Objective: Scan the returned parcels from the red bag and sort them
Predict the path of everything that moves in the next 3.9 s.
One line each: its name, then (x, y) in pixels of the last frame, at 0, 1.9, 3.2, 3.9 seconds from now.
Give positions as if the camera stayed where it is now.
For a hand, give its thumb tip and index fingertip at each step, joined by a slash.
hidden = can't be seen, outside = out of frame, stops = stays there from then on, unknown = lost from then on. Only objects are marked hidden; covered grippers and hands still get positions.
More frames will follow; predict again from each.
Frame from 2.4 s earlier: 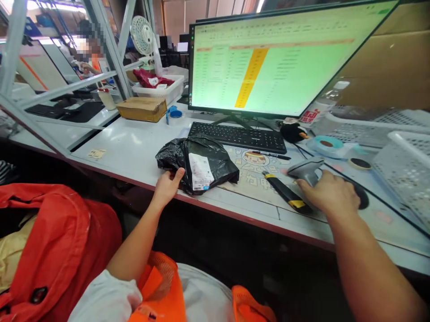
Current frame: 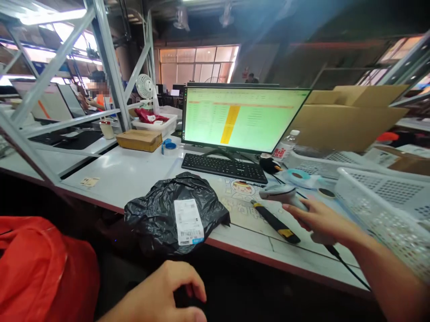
black plastic mailer bag: (177, 213) (177, 213) (192, 196) (201, 211)
grey barcode scanner: (288, 199) (279, 188) (299, 217) (299, 217)
black and yellow utility knife: (275, 223) (275, 223) (275, 223) (210, 180)
left hand: (204, 300)/(201, 284) (194, 258)/(199, 223) (166, 224)/(190, 207) (176, 182)/(179, 187)
right hand: (277, 204)/(294, 216) (272, 195)/(281, 199) (245, 183)/(245, 176) (212, 180)/(201, 171)

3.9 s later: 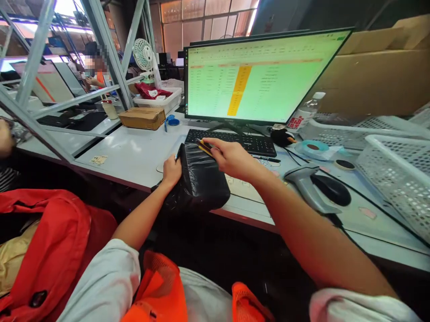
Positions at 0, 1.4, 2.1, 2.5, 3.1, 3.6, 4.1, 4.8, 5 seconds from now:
black plastic mailer bag: (198, 179) (188, 188) (178, 183) (181, 215) hidden hidden hidden hidden hidden
white product box: hidden hidden (197, 195) (182, 250) (191, 257) (195, 200) (210, 158) (210, 164) (207, 164)
grey barcode scanner: (310, 189) (310, 189) (310, 189) (310, 189) (310, 189) (310, 189) (297, 190) (273, 191) (298, 175)
black and yellow utility knife: (210, 150) (270, 192) stops
left hand: (178, 157)/(182, 161) (210, 189)/(210, 190) (177, 202)/(187, 203) (181, 249)/(186, 221) (175, 245)/(189, 233) (178, 192)/(185, 187) (212, 161)/(211, 141) (227, 152)/(221, 135) (195, 161)/(176, 139)
right hand: (212, 150)/(202, 142) (205, 158)/(197, 153) (195, 173)/(192, 162) (205, 217)/(210, 218) unknown

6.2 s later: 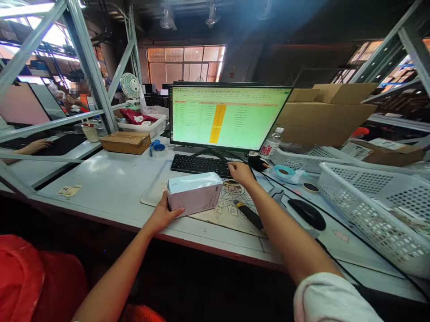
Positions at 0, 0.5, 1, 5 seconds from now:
white product box: (195, 193) (193, 195) (201, 205) hidden
left hand: (183, 207)/(175, 193) (183, 209)/(174, 192) (190, 218)/(182, 198) (182, 215)/(181, 206)
right hand: (227, 165)/(225, 167) (262, 195)/(253, 212) (344, 271)/(354, 236) (237, 171)/(218, 174)

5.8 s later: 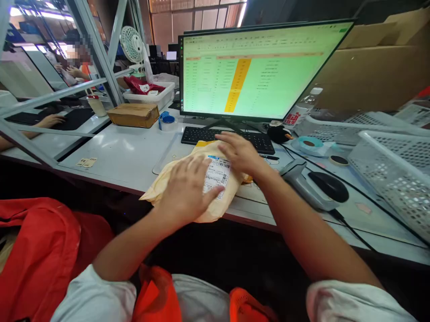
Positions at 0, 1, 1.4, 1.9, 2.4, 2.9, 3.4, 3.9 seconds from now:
grey barcode scanner: (306, 185) (303, 172) (278, 174) (300, 178) (307, 185) stops
black and yellow utility knife: hidden (274, 194) (274, 194) (274, 194) (274, 194) (274, 194) (266, 186) (253, 175)
yellow beauty mailer bag: (196, 182) (196, 185) (194, 184) (196, 186) (196, 186) (196, 186) (179, 168) (201, 190)
left hand: (213, 188)/(204, 163) (218, 214)/(213, 187) (218, 213)/(213, 188) (193, 234)/(207, 199) (189, 219)/(206, 198) (185, 218)/(206, 197) (147, 160)/(152, 163) (185, 180)/(183, 172)
right hand: (220, 150)/(215, 141) (290, 176)/(298, 178) (272, 191)/(284, 192) (293, 182)/(301, 186) (255, 154)/(256, 147) (245, 152)/(248, 146) (260, 187)/(260, 176) (245, 175)/(237, 161)

